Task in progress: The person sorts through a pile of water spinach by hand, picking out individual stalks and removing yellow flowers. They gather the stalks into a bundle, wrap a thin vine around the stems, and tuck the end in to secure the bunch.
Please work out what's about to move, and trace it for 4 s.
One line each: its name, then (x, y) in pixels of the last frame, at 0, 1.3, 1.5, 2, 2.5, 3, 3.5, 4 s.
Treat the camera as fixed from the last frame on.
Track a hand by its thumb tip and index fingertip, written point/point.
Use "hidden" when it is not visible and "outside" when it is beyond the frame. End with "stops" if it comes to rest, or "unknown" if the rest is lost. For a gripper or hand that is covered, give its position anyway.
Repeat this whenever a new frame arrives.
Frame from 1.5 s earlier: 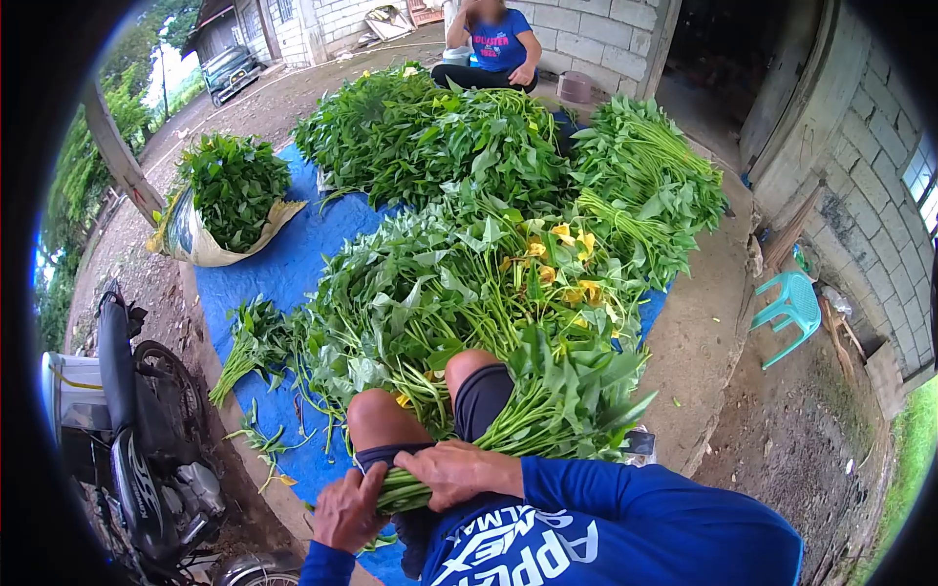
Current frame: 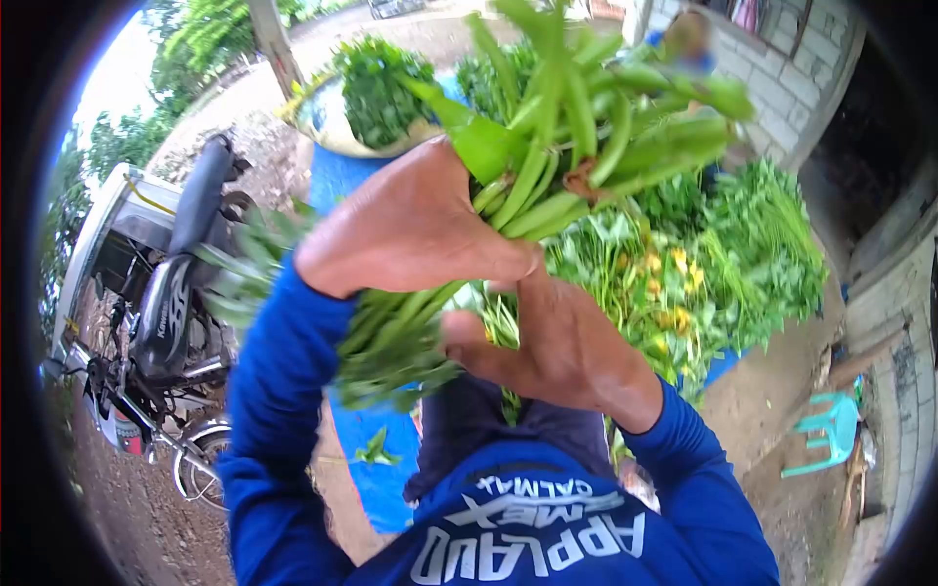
bundle of water spinach stalks: (432, 300) (579, 408) (578, 418) (587, 413) (590, 420) (558, 396) (527, 394) (447, 390)
left hand: (524, 263)/(534, 203) (563, 435)/(553, 394) (563, 433)/(553, 397) (562, 441)/(560, 403) (562, 444)/(561, 411) (550, 416)/(552, 375) (553, 383)/(565, 355) (497, 364)/(496, 352)
right hand: (480, 352)/(499, 241) (611, 411)/(625, 392) (607, 419)/(615, 418) (591, 372)/(589, 366) (613, 397)/(606, 395) (675, 381)/(668, 397) (557, 334)/(553, 283) (479, 269)/(479, 250)

